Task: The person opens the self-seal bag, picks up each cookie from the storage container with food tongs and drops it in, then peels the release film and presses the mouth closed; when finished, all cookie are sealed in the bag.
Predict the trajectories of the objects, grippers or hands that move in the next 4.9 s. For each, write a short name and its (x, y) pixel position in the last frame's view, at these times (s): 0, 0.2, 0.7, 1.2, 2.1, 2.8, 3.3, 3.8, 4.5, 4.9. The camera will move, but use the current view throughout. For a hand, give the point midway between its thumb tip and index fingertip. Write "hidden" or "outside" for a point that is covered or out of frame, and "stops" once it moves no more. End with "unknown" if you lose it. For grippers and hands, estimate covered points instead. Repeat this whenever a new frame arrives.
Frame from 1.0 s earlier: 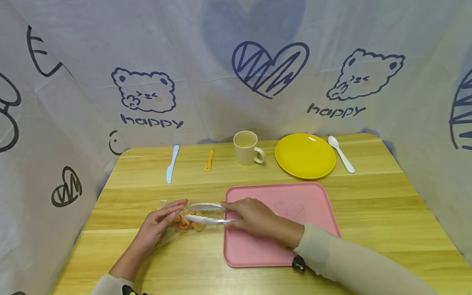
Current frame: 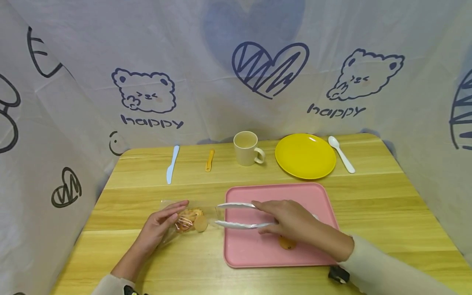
white and steel food tongs: (262, 216) (272, 220) (308, 228) (325, 238) (327, 236) (326, 233) (313, 223) (269, 214) (243, 209) (231, 215)
small round cookie: (287, 243) (287, 243) (287, 243) (287, 243) (287, 236) (289, 232) (275, 223) (234, 218) (206, 212) (198, 216)
right hand: (252, 213) (264, 215) (296, 225) (311, 233) (314, 231) (313, 228) (299, 219) (260, 212) (232, 207) (225, 211)

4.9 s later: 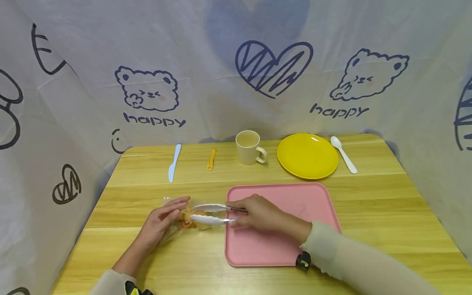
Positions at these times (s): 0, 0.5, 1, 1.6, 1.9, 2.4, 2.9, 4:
white and steel food tongs: (233, 215) (226, 212) (226, 212) (226, 212) (229, 212) (240, 212) (267, 215) (361, 231)
right hand: (226, 211) (218, 209) (217, 209) (218, 209) (223, 209) (235, 209) (258, 211) (348, 218)

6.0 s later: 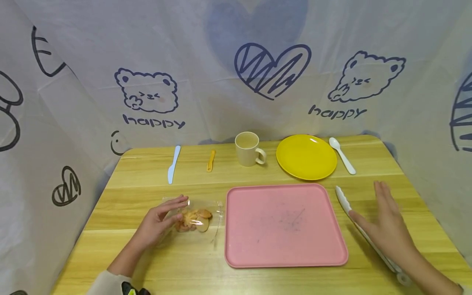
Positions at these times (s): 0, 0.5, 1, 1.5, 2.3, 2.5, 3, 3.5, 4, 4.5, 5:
left hand: (187, 206) (209, 196) (220, 202) (217, 201) stops
right hand: (355, 194) (271, 194) (229, 199) (218, 200) stops

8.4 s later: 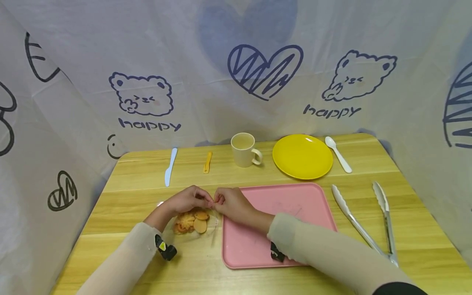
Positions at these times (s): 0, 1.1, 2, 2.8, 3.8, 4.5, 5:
thin clear release film strip: (215, 225) (215, 225) (215, 225) (216, 224) (215, 230) (216, 241) (215, 248)
right hand: (213, 201) (213, 202) (215, 202) (218, 204) (218, 222) (220, 240) (225, 253)

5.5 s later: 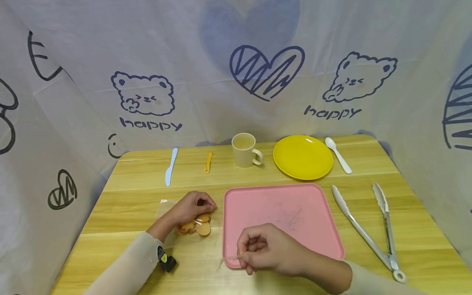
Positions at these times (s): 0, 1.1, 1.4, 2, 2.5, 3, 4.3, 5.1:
thin clear release film strip: (229, 259) (354, 228) (352, 226) (353, 228) (356, 234) stops
left hand: (215, 205) (215, 204) (214, 204) (214, 204) (214, 204) (214, 204) (201, 190) (176, 178)
right hand: (240, 253) (345, 210) (334, 203) (330, 194) (330, 191) (322, 190) (208, 224) (209, 205)

